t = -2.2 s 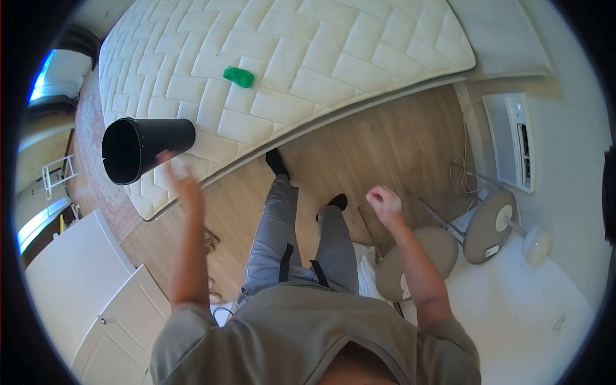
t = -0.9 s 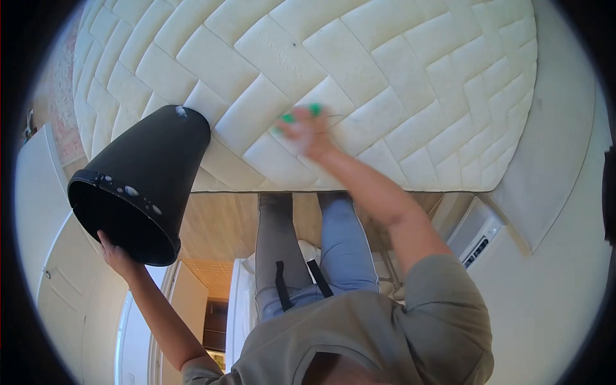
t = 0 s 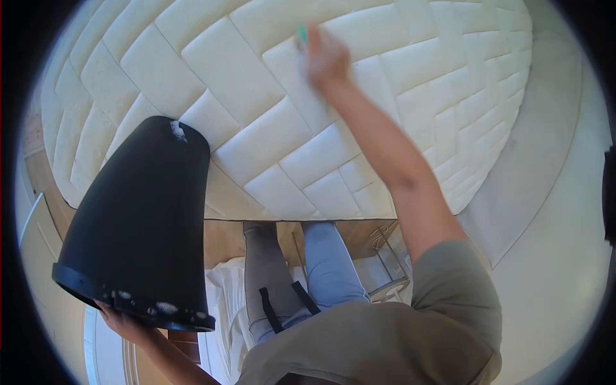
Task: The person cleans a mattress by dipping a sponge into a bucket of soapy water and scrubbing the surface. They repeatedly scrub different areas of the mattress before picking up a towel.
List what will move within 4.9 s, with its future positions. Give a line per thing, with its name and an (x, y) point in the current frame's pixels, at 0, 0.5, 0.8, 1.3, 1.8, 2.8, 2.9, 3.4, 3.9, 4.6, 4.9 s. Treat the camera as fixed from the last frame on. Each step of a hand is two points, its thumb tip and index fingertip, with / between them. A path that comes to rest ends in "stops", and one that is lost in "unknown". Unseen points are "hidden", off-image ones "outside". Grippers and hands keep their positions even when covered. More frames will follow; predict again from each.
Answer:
black plastic bucket: (140, 229) (134, 228) (135, 226) (135, 240) (139, 239) (137, 237) (134, 240) (125, 235) (135, 225) (141, 219) (140, 223)
green sponge: (306, 40) (295, 36) (342, 119) (346, 141) (349, 131) (306, 128) (307, 144) (344, 137) (361, 126) (358, 73) (359, 73)
left hand: (106, 301)/(96, 288) (100, 309)/(84, 287) (105, 296)/(86, 277) (96, 304)/(80, 275) (97, 304)/(78, 278) (104, 305)/(84, 280) (95, 304)/(74, 277) (96, 306)/(77, 276) (100, 305)/(77, 274) (105, 306)/(83, 280) (109, 309)/(86, 279)
right hand: (303, 42)/(310, 38) (294, 32)/(298, 31) (338, 109)/(339, 105) (344, 135)/(344, 128) (346, 124)/(344, 120) (310, 118)/(309, 115) (308, 127)/(306, 122) (339, 126)/(341, 123) (357, 126)/(359, 121) (354, 71)/(355, 62) (355, 72)/(356, 67)

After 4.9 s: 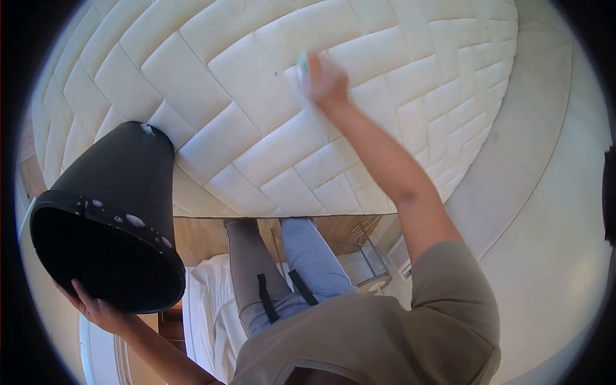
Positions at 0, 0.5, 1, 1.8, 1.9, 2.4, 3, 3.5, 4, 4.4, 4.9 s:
black plastic bucket: (111, 221) (112, 219) (118, 225) (110, 229) (110, 231) (111, 269) (116, 289) (132, 284) (147, 299) (133, 320) (98, 317)
green sponge: (305, 69) (279, 33) (235, 13) (289, 180) (270, 157) (250, 179) (211, 180) (198, 171) hidden hidden hidden
left hand: (87, 297)/(69, 272) (84, 284)/(72, 265) (91, 297)/(75, 273) (77, 285)/(72, 267) (78, 284)/(72, 269) (87, 324)/(82, 312) (102, 321)/(98, 314) (126, 313)/(115, 306) (145, 316)/(126, 302) (135, 325)/(118, 315) (95, 321)/(78, 312)
right hand: (309, 68)/(310, 63) (282, 34)/(288, 27) (233, 12)/(242, 5) (286, 171)/(284, 164) (268, 156)/(266, 149) (251, 170)/(242, 159) (210, 170)/(204, 160) (196, 169)/(196, 162) (162, 271)/(156, 260) (145, 282)/(141, 273) (132, 297)/(133, 289)

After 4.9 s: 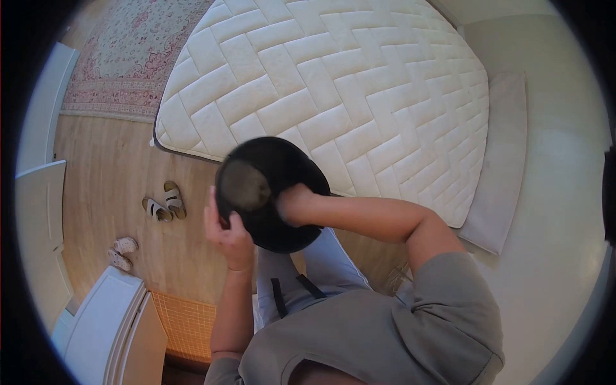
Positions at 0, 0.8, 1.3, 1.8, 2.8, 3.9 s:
black plastic bucket: (272, 193) (188, 126) (193, 128) (186, 134) (183, 138) (174, 167)
green sponge: hidden (299, 67) (321, 100) (339, 109) (320, 142) (311, 121)
left hand: (232, 215)/(215, 187) (158, 137)/(147, 136) (158, 138)/(149, 138) (151, 146)/(144, 147) (151, 156)/(147, 159) (141, 189)/(134, 187)
right hand: (292, 213)/(290, 210) (301, 69)/(298, 60) (324, 104)/(317, 91) (341, 108)/(337, 98) (322, 144)/(319, 133) (315, 127)/(304, 118)

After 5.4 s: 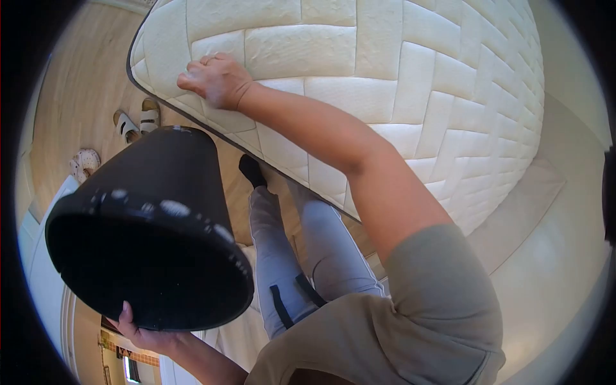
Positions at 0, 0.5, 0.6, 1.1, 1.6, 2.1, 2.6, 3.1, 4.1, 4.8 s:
black plastic bucket: (152, 231) (152, 216) (154, 215) (156, 210) (154, 240) (195, 174) (188, 165) (255, 299) (440, 311) (465, 302)
green sponge: hidden hidden hidden hidden outside outside (382, 170) (401, 324) (434, 324) hidden
left hand: (118, 308)/(111, 291) (104, 284)/(97, 264) (104, 287)/(98, 269) (117, 273)/(102, 256) (106, 347)/(94, 319) (120, 275)/(98, 239) (132, 245)/(97, 213) (200, 342)/(158, 320) (441, 315)/(455, 306) (463, 302)/(472, 296)
right hand: (190, 87)/(184, 83) (217, 61)/(219, 60) (192, 63)/(188, 60) (216, 30)/(215, 27) outside outside (388, 143)/(389, 136) (406, 324)/(401, 317) (437, 326)/(440, 315) (448, 273)/(451, 265)

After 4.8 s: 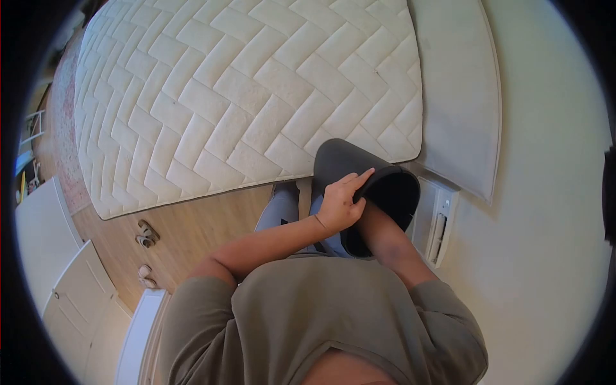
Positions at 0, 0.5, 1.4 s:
black plastic bucket: (366, 193) (339, 120) (192, 157)
left hand: (359, 198)/(372, 169) (326, 131)/(320, 99) (170, 193)/(164, 189)
right hand: (313, 172)/(313, 158) (333, 160)/(327, 155) (312, 83)/(307, 69)

